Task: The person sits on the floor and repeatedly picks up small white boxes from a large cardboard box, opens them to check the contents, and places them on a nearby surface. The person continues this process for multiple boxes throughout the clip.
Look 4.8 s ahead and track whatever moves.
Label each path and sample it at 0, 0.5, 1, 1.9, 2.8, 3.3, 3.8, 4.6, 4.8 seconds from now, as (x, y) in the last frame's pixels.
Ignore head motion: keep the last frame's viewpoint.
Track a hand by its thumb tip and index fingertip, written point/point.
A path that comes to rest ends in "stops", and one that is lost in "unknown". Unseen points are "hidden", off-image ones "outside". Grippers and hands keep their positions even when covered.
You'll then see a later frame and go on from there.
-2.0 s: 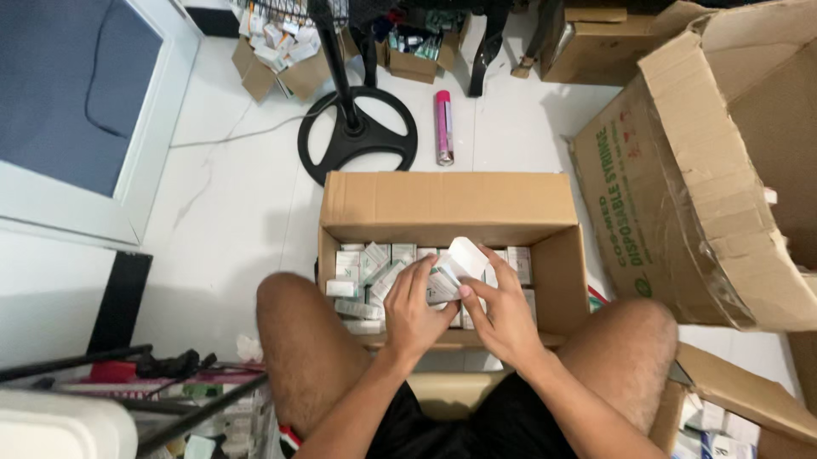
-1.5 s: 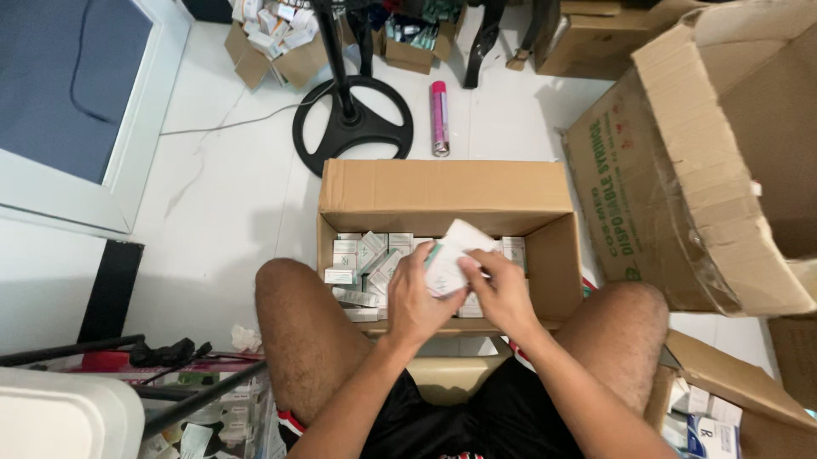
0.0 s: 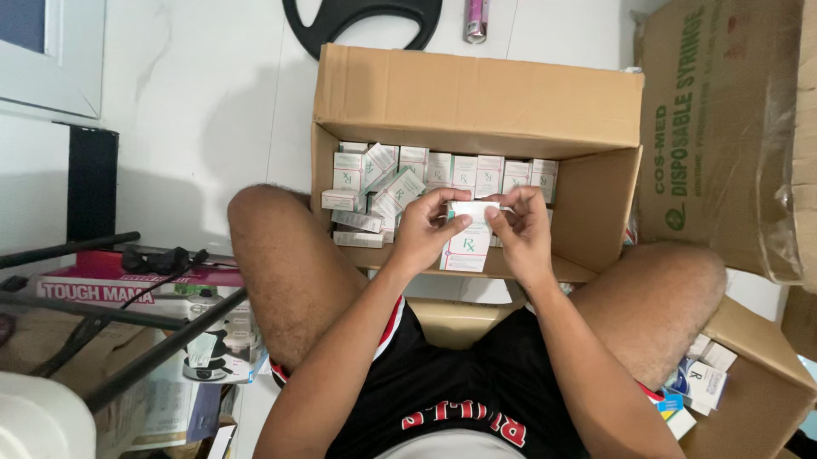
white and green Rx medicine box: (468, 237) (466, 239) (462, 242) (452, 253) (456, 258) (365, 284) hidden hidden hidden
left hand: (470, 219)/(470, 198) (471, 226)/(468, 200) (465, 222)/(465, 196) (445, 222)/(442, 211) (455, 234)/(455, 220) (345, 222)/(330, 192) unknown
right hand: (491, 210)/(506, 200) (491, 212)/(488, 205) (484, 218)/(484, 212) (458, 243)/(460, 218) (471, 230)/(472, 215) (423, 308)/(417, 245) unknown

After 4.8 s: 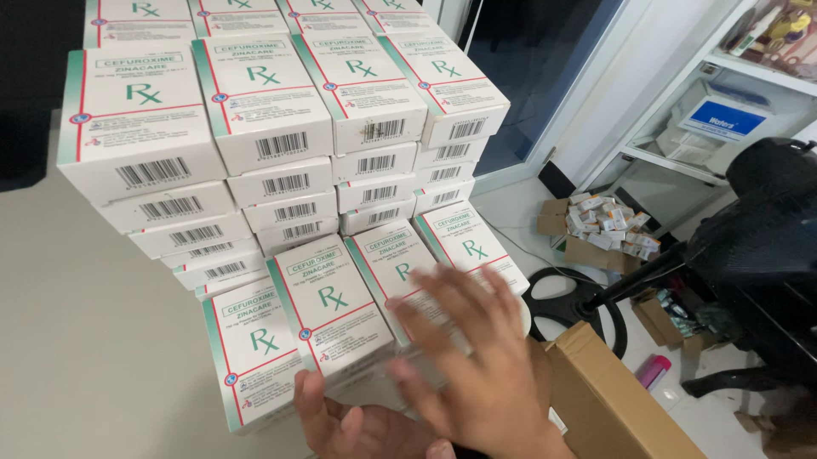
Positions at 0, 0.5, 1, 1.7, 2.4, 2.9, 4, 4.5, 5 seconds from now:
white and green Rx medicine box: hidden hidden hidden hidden hidden hidden (568, 372) (661, 415) (649, 426)
left hand: (419, 411)/(332, 368) (413, 415)/(335, 407) (401, 406)/(335, 405) (400, 399)/(345, 384) (447, 386)/(388, 339) (614, 329)/(611, 299) (588, 334)/(590, 335) (630, 445)/(658, 402) (607, 451)/(637, 407)
right hand: (397, 356)/(403, 300) (423, 335)/(426, 273) (417, 341)/(387, 280) (369, 362)/(347, 322) (402, 305)/(409, 258) (615, 323)/(636, 292) (549, 393)/(563, 385) (650, 450)/(671, 437) outside/(643, 429)

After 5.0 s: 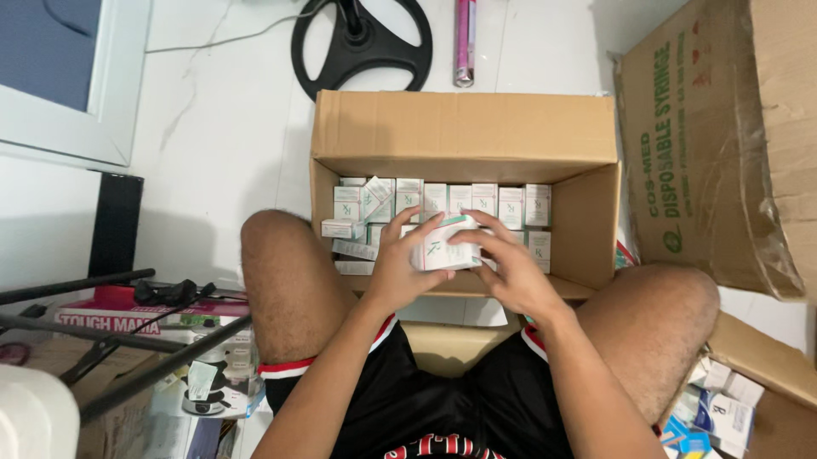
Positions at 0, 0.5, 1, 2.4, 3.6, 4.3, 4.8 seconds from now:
left hand: (449, 276)/(440, 216) (451, 276)/(435, 221) (446, 268)/(431, 217) (419, 251)/(433, 205) (435, 261)/(441, 212) (455, 255)/(439, 209) (465, 260)/(442, 211)
right hand: (482, 269)/(454, 237) (473, 231)/(480, 239) (472, 223)/(459, 239) (451, 245)/(449, 228) (449, 251)/(448, 240) (470, 226)/(469, 232) (480, 219)/(478, 235)

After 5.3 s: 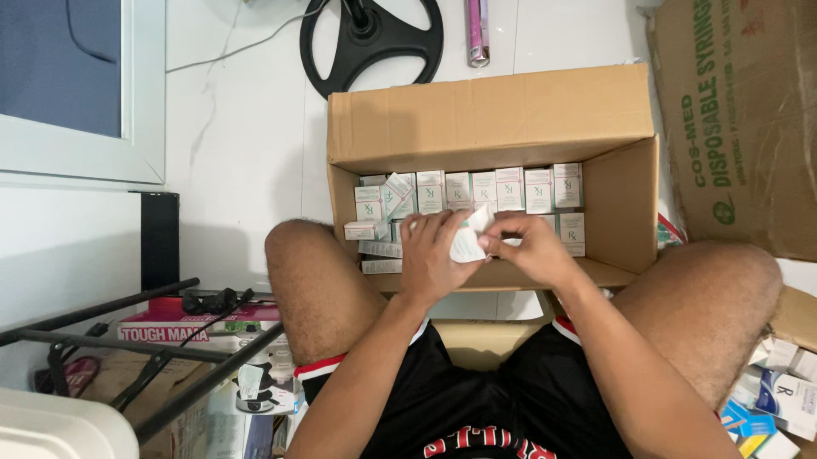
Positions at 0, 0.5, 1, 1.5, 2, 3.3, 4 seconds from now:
white and green Rx medicine box: (468, 238) (464, 226) (457, 228) (458, 231) (447, 233) hidden hidden
left hand: (483, 259)/(467, 210) (486, 248)/(454, 201) (475, 241)/(452, 192) (478, 244)/(455, 199) (458, 241)/(442, 200) unknown
right hand: (481, 243)/(487, 247) (480, 233)/(502, 192) (475, 231)/(479, 222) (483, 229)/(481, 230) (460, 245)/(460, 223) unknown

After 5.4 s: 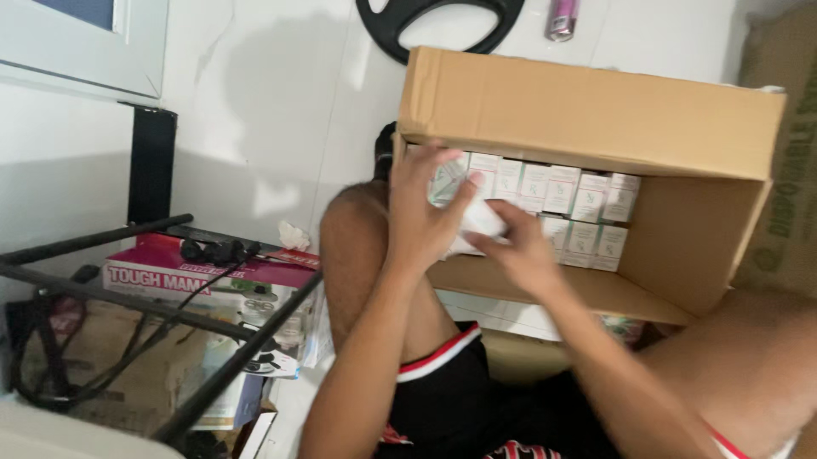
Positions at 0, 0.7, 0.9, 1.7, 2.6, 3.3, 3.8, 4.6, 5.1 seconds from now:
white and green Rx medicine box: (470, 214) (539, 263) (558, 261) (562, 263) (567, 255) (574, 255) stops
left hand: (474, 185)/(456, 159) (552, 287)/(537, 235) (560, 282)/(546, 231) (560, 282)/(572, 234) (565, 277)/(565, 238) (569, 279)/(564, 254) (573, 285)/(573, 249) (574, 282)/(575, 260) (576, 278)/(572, 242)
right hand: (473, 240)/(483, 214) (612, 309)/(590, 287) (583, 285)/(583, 279) (578, 257)/(572, 259) (594, 267)/(589, 250) (603, 274)/(608, 267) (606, 268)/(615, 274) (617, 273)/(631, 283) (605, 261)/(618, 264)

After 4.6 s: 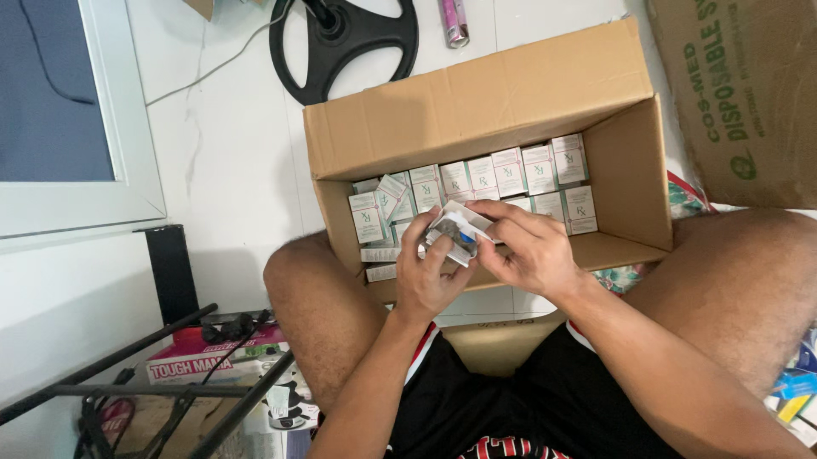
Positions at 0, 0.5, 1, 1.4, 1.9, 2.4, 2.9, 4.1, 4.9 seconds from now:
white and green Rx medicine box: (453, 237) (452, 233) (437, 233) (443, 231) (446, 238) (437, 246) (439, 243) hidden outside
left hand: (474, 256)/(449, 237) (474, 252)/(439, 222) (464, 244)/(413, 205) (462, 249)/(420, 207) (464, 255)/(431, 219) (462, 257)/(425, 220) (462, 255)/(425, 222) unknown
right hand: (482, 235)/(495, 240) (471, 228)/(483, 227) (458, 234)/(458, 216) (456, 236)/(456, 200) (474, 228)/(474, 209) (461, 238)/(449, 226) (460, 239)/(461, 234) outside outside

